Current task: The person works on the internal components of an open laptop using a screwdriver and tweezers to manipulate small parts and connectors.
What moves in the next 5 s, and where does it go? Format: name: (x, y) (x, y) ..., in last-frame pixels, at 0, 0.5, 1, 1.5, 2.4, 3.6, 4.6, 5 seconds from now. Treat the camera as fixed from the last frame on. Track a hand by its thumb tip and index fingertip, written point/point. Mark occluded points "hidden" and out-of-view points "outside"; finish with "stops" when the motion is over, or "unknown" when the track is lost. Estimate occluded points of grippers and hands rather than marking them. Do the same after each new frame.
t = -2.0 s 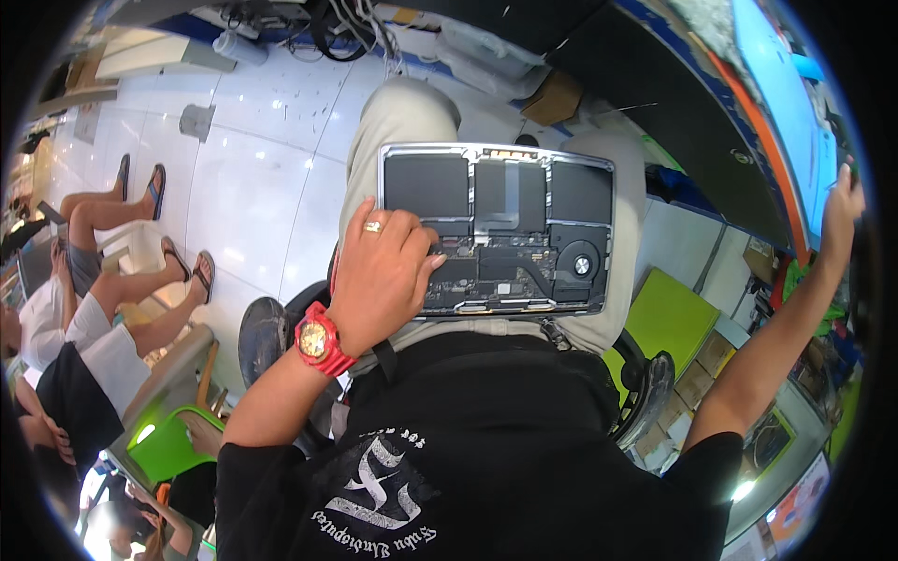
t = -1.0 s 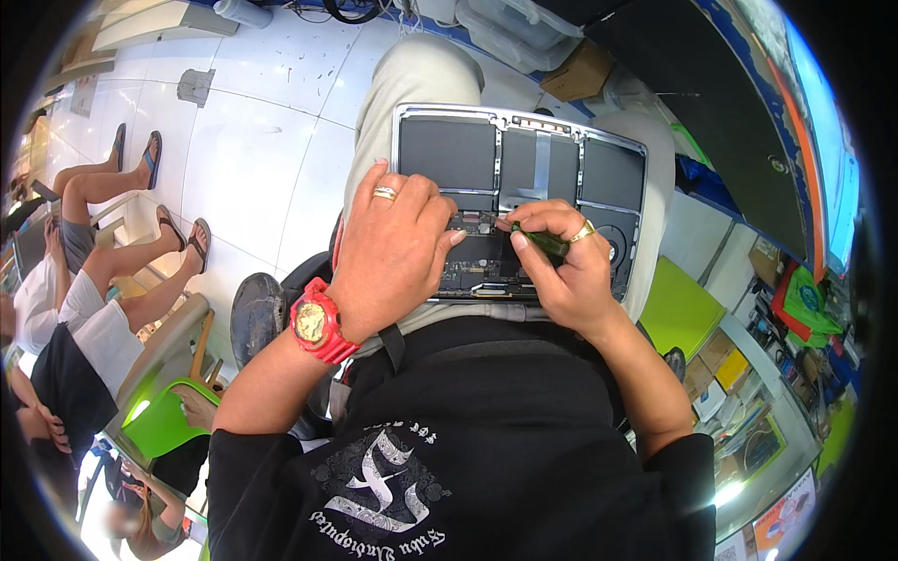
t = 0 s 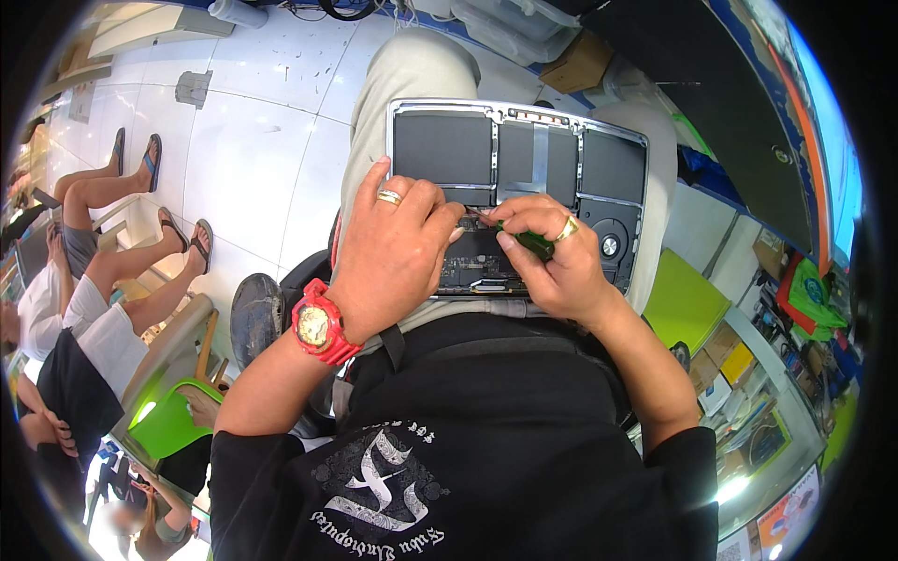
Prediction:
green-handled screwdriver: (523, 236) (522, 231) (528, 231) (528, 227) (534, 224) (533, 227) (622, 210) (558, 229)
right hand: (500, 236)/(508, 221) (502, 230)/(508, 214) (507, 229)/(515, 220) (508, 227)/(514, 213) (513, 229)/(522, 215) (511, 232)/(521, 219) (596, 209)/(595, 201) (522, 235)/(535, 218)

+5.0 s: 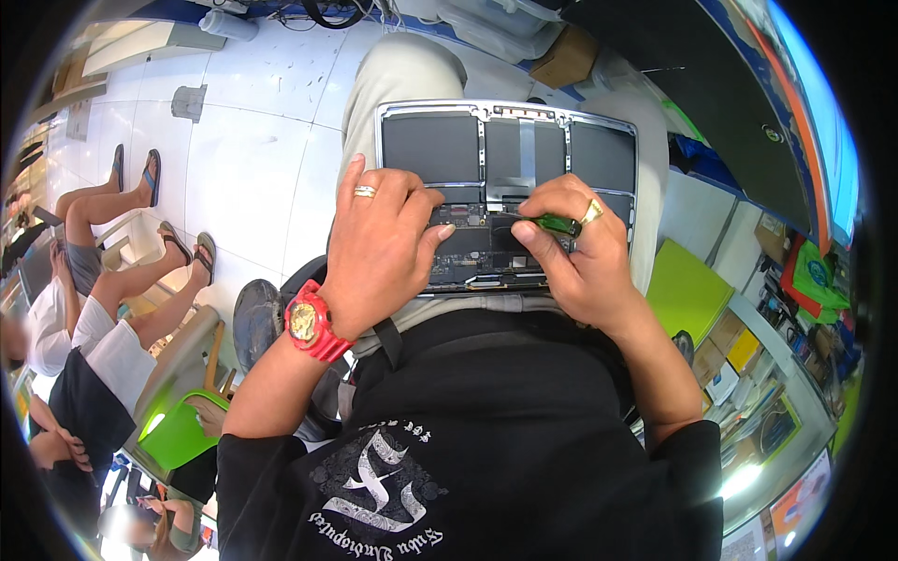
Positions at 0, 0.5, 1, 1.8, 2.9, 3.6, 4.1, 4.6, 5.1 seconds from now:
green-handled screwdriver: (547, 222) (512, 208) (505, 238) (524, 230) (516, 225) (510, 235) (553, 232) (544, 232) (558, 228)
left hand: (440, 229)/(436, 200) (440, 229)/(436, 201) (439, 231)/(441, 208) (439, 232)/(446, 214) (441, 231)/(446, 212) (439, 232)/(448, 213) (442, 234)/(455, 212) (442, 233)/(454, 213) (429, 246)/(453, 220)
right hand: (512, 231)/(524, 212) (486, 211)/(493, 201) (479, 237)/(491, 222) (496, 232)/(512, 220) (489, 228)/(504, 216) (488, 237)/(496, 226) (523, 230)/(539, 219) (516, 234)/(533, 224) (531, 229)/(547, 221)

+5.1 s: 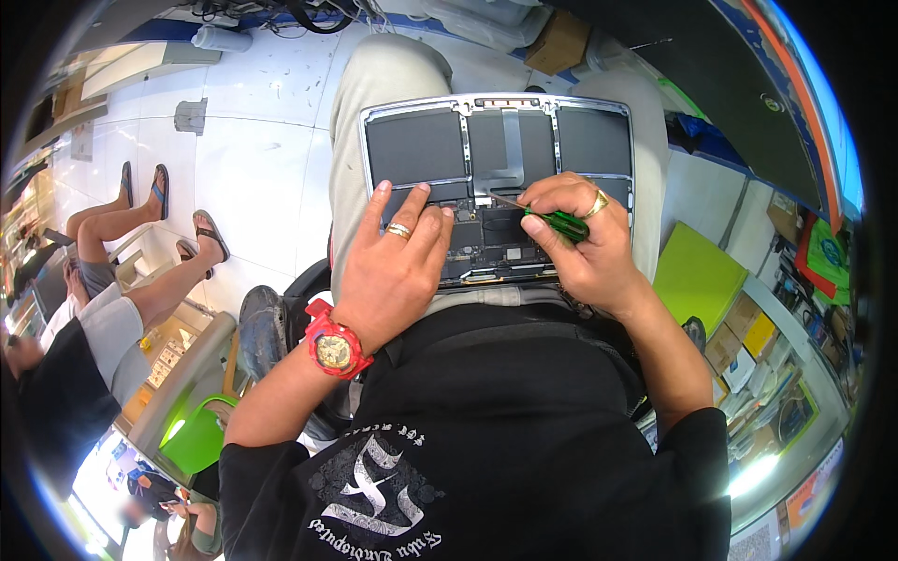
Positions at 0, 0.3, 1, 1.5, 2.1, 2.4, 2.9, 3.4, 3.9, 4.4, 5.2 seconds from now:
gray laptop with bottom cover removed: (495, 194) (498, 195) (504, 190) (514, 203) (509, 266) (526, 277) (525, 274) (523, 276) (515, 217) (497, 196) (500, 194)
green-handled screwdriver: (550, 217) (657, 187) (583, 98) (513, 95) (569, 392) (551, 463) (546, 467) (547, 464) (541, 114) (494, 82) (546, 202)
left hand: (425, 243)/(447, 215) (383, 192)/(379, 179) (374, 96)/(363, 110) (357, 103)/(368, 113) (385, 110)/(384, 131) (471, 207)/(470, 194) (508, 340)/(509, 329) (436, 323)/(410, 337) (325, 182)/(349, 176) (368, 130)/(350, 151) (383, 233)/(379, 214)
right hand: (522, 220)/(538, 211) (631, 186)/(642, 169) (580, 104)/(578, 95) (524, 105)/(519, 84) (573, 365)/(581, 339) (564, 423)/(575, 410) (560, 428)/(570, 414) (565, 424)/(574, 411) (557, 132)/(567, 118) (503, 91)/(504, 78) (546, 220)/(554, 190)

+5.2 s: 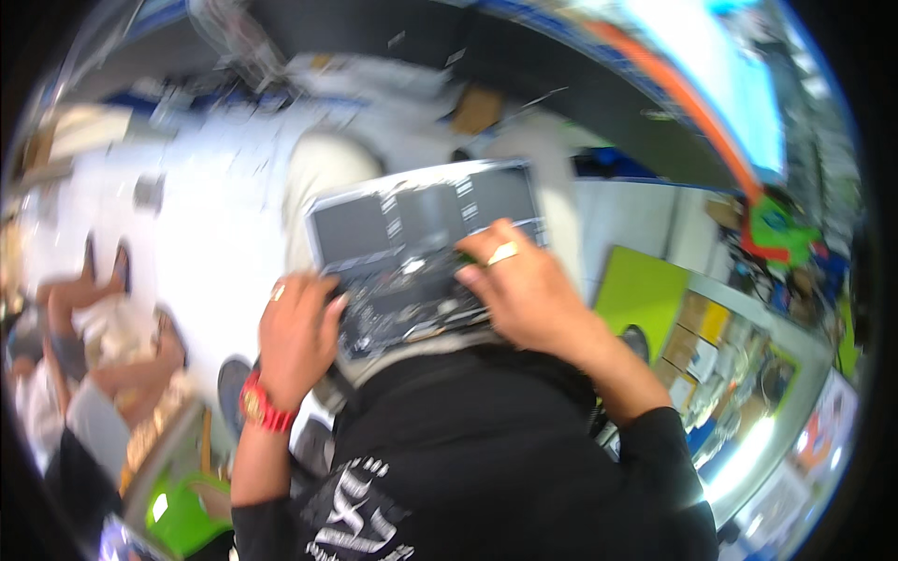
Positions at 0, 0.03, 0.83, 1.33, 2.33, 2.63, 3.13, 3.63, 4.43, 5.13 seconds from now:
left hand: (336, 303)/(331, 287) (335, 302)/(329, 284) (334, 288)/(328, 267) (336, 292)/(332, 275) (331, 285)/(335, 266) (330, 285)/(334, 266) (331, 285)/(334, 265) (340, 289)/(341, 273) stops
right hand: (467, 271)/(470, 245) (471, 271)/(472, 244) (729, 64)/(738, 69) (756, 75)/(752, 68) (421, 291)/(419, 283) (422, 291)/(420, 283) (421, 290)/(417, 283) (419, 284)/(415, 279) stops

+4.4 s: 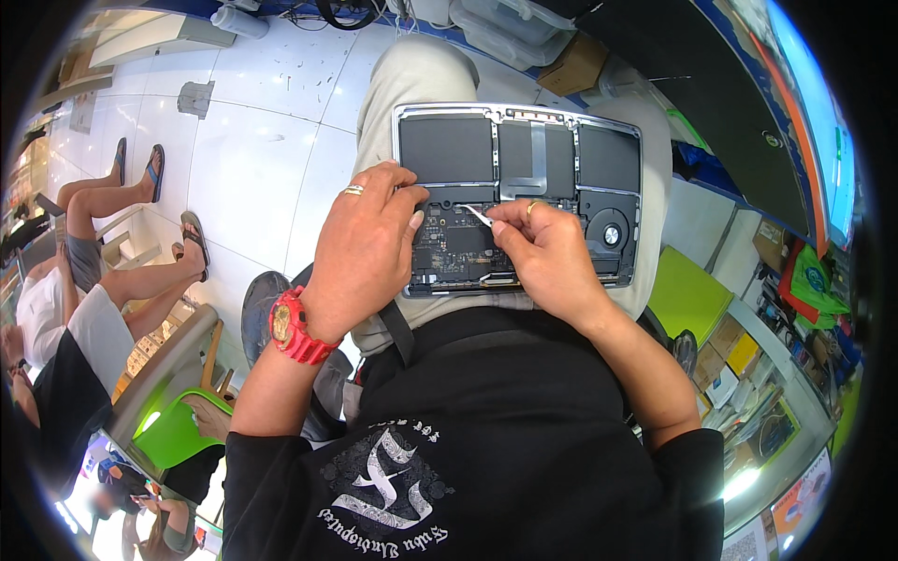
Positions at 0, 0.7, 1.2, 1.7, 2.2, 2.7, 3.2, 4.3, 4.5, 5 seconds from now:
left hand: (410, 216)/(420, 195) (415, 219)/(420, 198) (421, 238)/(440, 219) (412, 235)/(447, 214) (405, 233)/(444, 208) (405, 232)/(435, 216) (404, 218)/(422, 202) (413, 221)/(418, 205) stops
right hand: (497, 224)/(489, 218) (498, 225)/(492, 218) (497, 224)/(491, 217) (510, 238)/(506, 225) (495, 244)/(496, 231) (495, 242)/(496, 235) (492, 244)/(495, 235) (477, 241)/(480, 229) stops

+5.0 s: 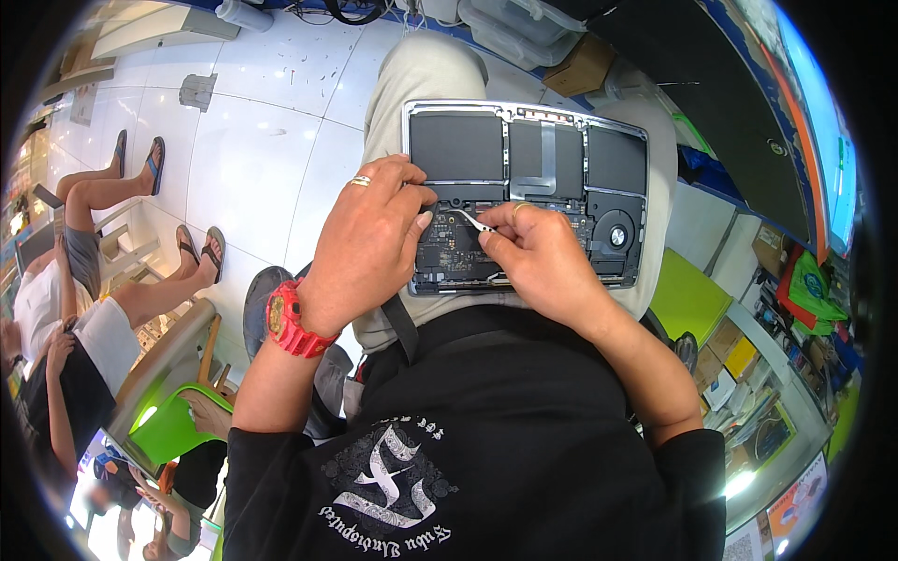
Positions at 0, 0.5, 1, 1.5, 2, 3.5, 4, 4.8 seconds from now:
silver curved tweezers: (480, 226) (480, 226) (477, 221) (474, 219) (473, 218) (470, 222) (482, 197) (480, 220)
right hand: (484, 234)/(481, 223) (484, 237)/(484, 228) (478, 230)/(473, 226) (475, 227)/(465, 221) (475, 226)/(465, 219) (493, 243)/(486, 226) (497, 215)/(499, 207) (492, 233)/(492, 222)

